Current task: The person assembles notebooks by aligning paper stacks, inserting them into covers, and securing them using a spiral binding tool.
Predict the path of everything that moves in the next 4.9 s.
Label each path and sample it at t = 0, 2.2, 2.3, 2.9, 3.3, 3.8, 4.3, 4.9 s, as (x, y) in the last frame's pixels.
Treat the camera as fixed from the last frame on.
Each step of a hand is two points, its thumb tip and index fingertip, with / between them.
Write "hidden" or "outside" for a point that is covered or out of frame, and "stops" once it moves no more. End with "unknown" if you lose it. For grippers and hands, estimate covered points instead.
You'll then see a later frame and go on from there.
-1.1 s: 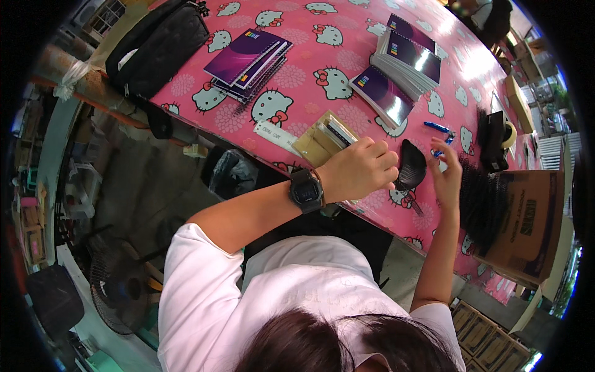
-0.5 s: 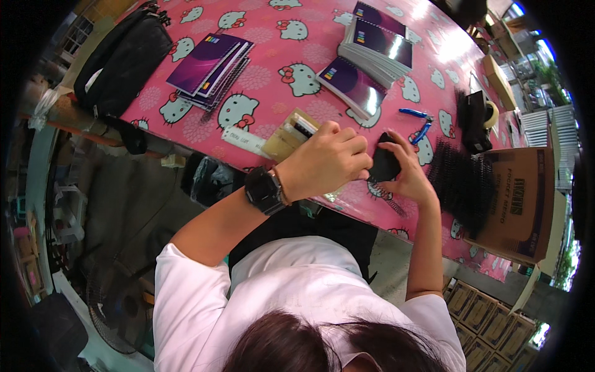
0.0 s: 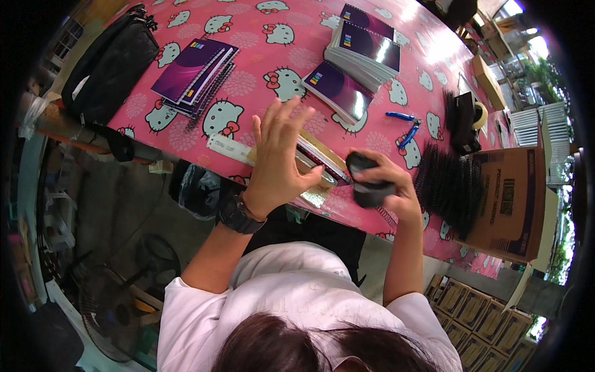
black rubber pad: (369, 180) (368, 179) (367, 178) (369, 156) (364, 160) (362, 171) (360, 174) (355, 163)
black spiral coil: (376, 206) (363, 208) (363, 207) (365, 207) (365, 207) (363, 205) (359, 206) (358, 201)
left hand: (316, 167)/(312, 110) (333, 176)/(334, 173) (334, 177)/(333, 173) (301, 161)/(289, 118) (320, 174)/(328, 140) (333, 180)/(332, 173) (315, 164)/(324, 157) (321, 177)/(326, 166)
right hand: (389, 205)/(359, 173) (379, 201)/(359, 171) (377, 200)/(358, 170) (358, 186)/(356, 157) (369, 180)/(360, 154) (372, 188)/(360, 166) (367, 195)/(356, 167) (378, 187)/(355, 159)

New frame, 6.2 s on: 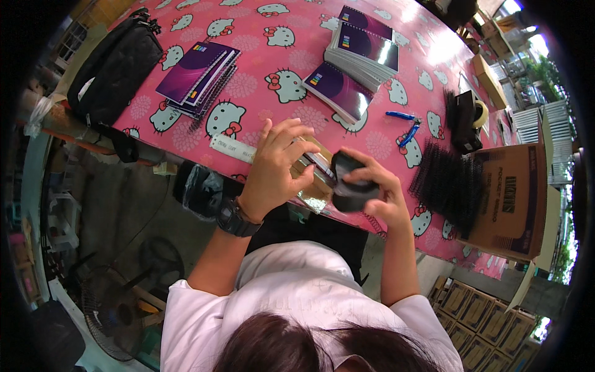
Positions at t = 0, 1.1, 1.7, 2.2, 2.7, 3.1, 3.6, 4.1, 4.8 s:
black rubber pad: (352, 182) (368, 169) (356, 155) (347, 154) (340, 139) (320, 150) (359, 144) (384, 163) (384, 163)
purple notebook: (315, 161) (319, 162) (317, 163) (318, 161) (316, 156) (304, 155) (318, 160) (339, 169) (339, 162)
black spiral coil: (353, 200) (356, 195) (346, 187) (339, 178) (325, 164) (310, 162) (320, 159) (343, 164) hidden
left hand: (308, 165)/(315, 151) (327, 176)/(333, 169) (310, 167)/(313, 139) (311, 165)/(311, 136) (305, 159)/(286, 117) (295, 148)/(289, 119) (292, 146)/(294, 125) (342, 170)/(344, 156) (327, 141)/(324, 126)
right hand: (364, 200)/(350, 173) (380, 190)/(362, 164) (359, 182)/(352, 159) (354, 173)/(346, 153) (336, 157)/(339, 137) (331, 159)/(322, 140) (349, 159)/(361, 138) (344, 177)/(357, 159) (357, 162)/(372, 138)

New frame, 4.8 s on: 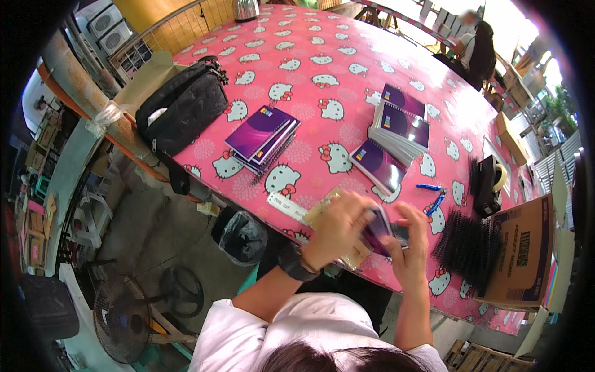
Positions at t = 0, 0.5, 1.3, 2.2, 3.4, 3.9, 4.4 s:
purple notebook: (376, 228) (264, 131) stops
purple notebook: (378, 166) (378, 166) (377, 160) (377, 160) (375, 227) (354, 222) (356, 226)
left hand: (368, 210)/(367, 199) (240, 136)/(226, 128) (367, 233)/(367, 221) (368, 232)/(368, 220) (347, 212)/(357, 203) (343, 212)/(339, 191) (351, 211)/(341, 193)
right hand: (390, 229)/(403, 210) (401, 232)/(407, 217) (377, 183)/(384, 170) (379, 181)/(384, 168) (382, 256)/(386, 246) (375, 236)/(378, 218) (435, 219)/(444, 218)

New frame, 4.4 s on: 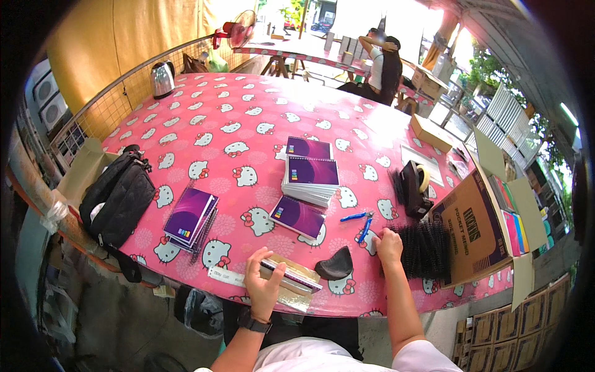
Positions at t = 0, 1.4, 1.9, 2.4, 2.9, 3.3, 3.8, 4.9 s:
black spiral coil: (383, 245) (349, 277) (350, 285) (348, 292) (344, 295) (342, 297) (342, 294) (330, 286)
left hand: (282, 265)/(269, 252) (312, 281)/(315, 272) (314, 281)/(318, 271) (321, 289)/(324, 278) (322, 290)/(320, 273) (305, 280)/(302, 254) (282, 273)/(267, 249) (304, 281)/(306, 274)
right hand: (373, 239)/(382, 235) (340, 283)/(337, 273) (334, 289)/(331, 269) (339, 271)/(337, 254) (331, 275)/(341, 253) (357, 286)/(336, 271) (340, 277)/(327, 259) (344, 277)/(326, 261)

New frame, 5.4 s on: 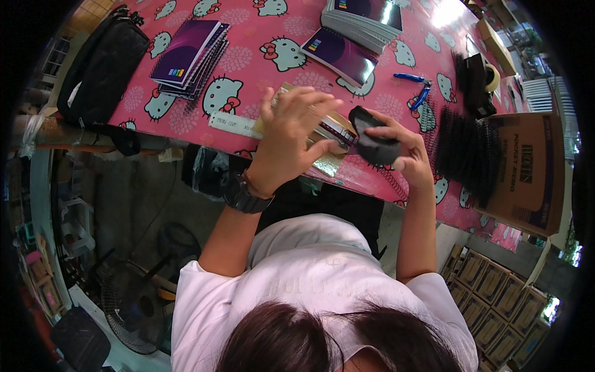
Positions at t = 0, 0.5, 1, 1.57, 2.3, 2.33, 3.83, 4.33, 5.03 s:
black rubber pad: (374, 138) (362, 119) (350, 101) (338, 81) (432, 157) stops
purple notebook: (327, 126) (320, 119) (325, 118) (324, 118) (338, 130) (338, 131) (187, 48) stops
purple notebook: (339, 56) (339, 56) (339, 56) (339, 56) (339, 56) (339, 56) (350, 60) (352, 61) (386, 84)
black spiral coil: (372, 160) (352, 137) (333, 121) (324, 115) (345, 129) (344, 130) hidden hidden hidden
left hand: (329, 133)/(337, 117) (321, 127)/(317, 90) (303, 114)/(290, 81) (298, 112)/(291, 83) (345, 129)/(345, 121) (345, 130)/(346, 122) (329, 74)/(340, 60) (329, 71)/(335, 59) (357, 94)/(379, 79)
right hand: (390, 161)/(366, 128) (377, 148)/(358, 113) (367, 126)/(346, 99) (342, 107)/(342, 79) (343, 132)/(356, 119) (344, 131)/(358, 119) (364, 148)/(363, 137) (364, 152)/(364, 141) (436, 97)/(392, 82)

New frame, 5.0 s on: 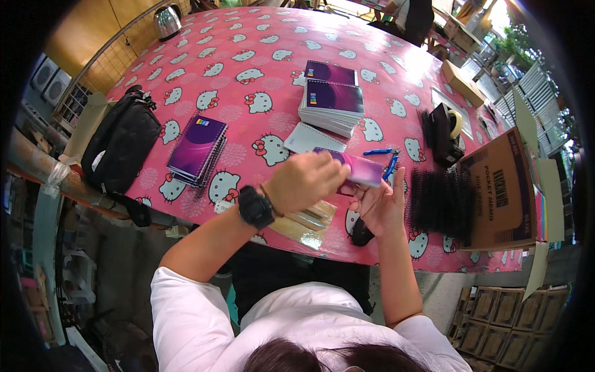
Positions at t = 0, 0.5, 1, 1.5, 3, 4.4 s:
black rubber pad: (363, 232) (363, 232) (363, 232) (363, 232) (374, 204) (339, 210)
purple notebook: (350, 170) (313, 201) (302, 207) (310, 211) (321, 217) (313, 209)
black spiral coil: hidden hidden (394, 200) (407, 192) (358, 235) (349, 226)
left hand: (329, 182)/(343, 167) (282, 192)/(285, 177) (283, 199)/(277, 181) (308, 204)/(300, 180) (340, 234)/(341, 224) (322, 225)/(312, 197)
right hand: (394, 168)/(357, 165) (327, 218)/(328, 203) (391, 177)/(390, 176) (410, 176)/(409, 167) (387, 220)/(388, 203) (354, 220)/(349, 196)

